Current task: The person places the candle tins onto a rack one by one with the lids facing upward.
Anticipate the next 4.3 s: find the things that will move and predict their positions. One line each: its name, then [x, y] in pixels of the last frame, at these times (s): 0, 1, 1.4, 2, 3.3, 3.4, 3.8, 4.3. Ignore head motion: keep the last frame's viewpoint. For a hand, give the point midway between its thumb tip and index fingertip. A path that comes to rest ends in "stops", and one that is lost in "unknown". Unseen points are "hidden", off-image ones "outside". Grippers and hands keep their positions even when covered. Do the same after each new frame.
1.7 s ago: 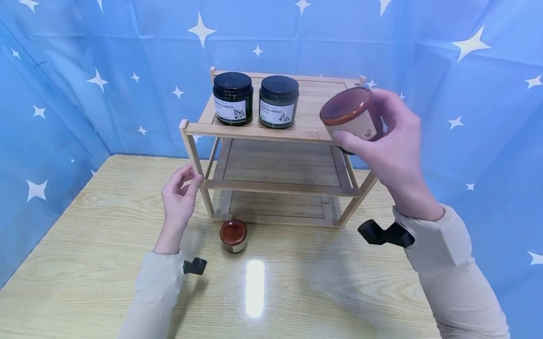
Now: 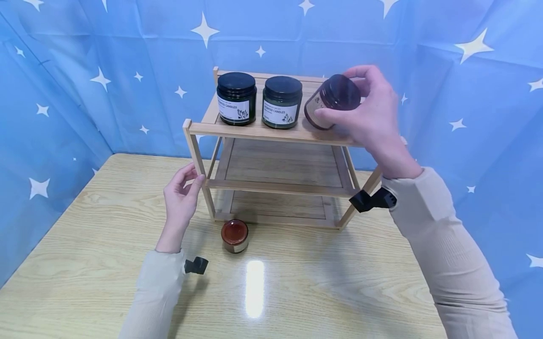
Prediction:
right hand: [336, 95] [332, 94] [344, 98] [339, 142] [272, 224] [269, 226] [256, 232] [248, 235]

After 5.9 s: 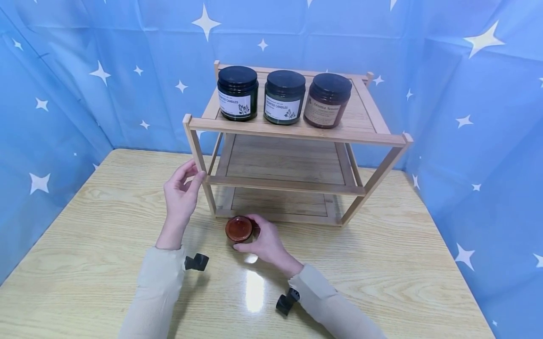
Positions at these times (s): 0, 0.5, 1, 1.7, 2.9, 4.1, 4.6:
amber candle jar with black lid: [239, 232] [244, 231] [254, 228] [278, 219] [327, 203] [401, 150] [412, 114]
right hand: [244, 234] [248, 233] [259, 230] [283, 220] [332, 204] [403, 140] [408, 106]

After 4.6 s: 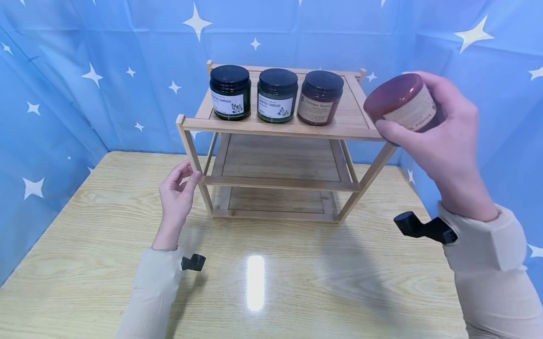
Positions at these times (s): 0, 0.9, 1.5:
amber candle jar with black lid: [402, 109] [377, 102] [363, 99]
right hand: [399, 102] [378, 98] [361, 91]

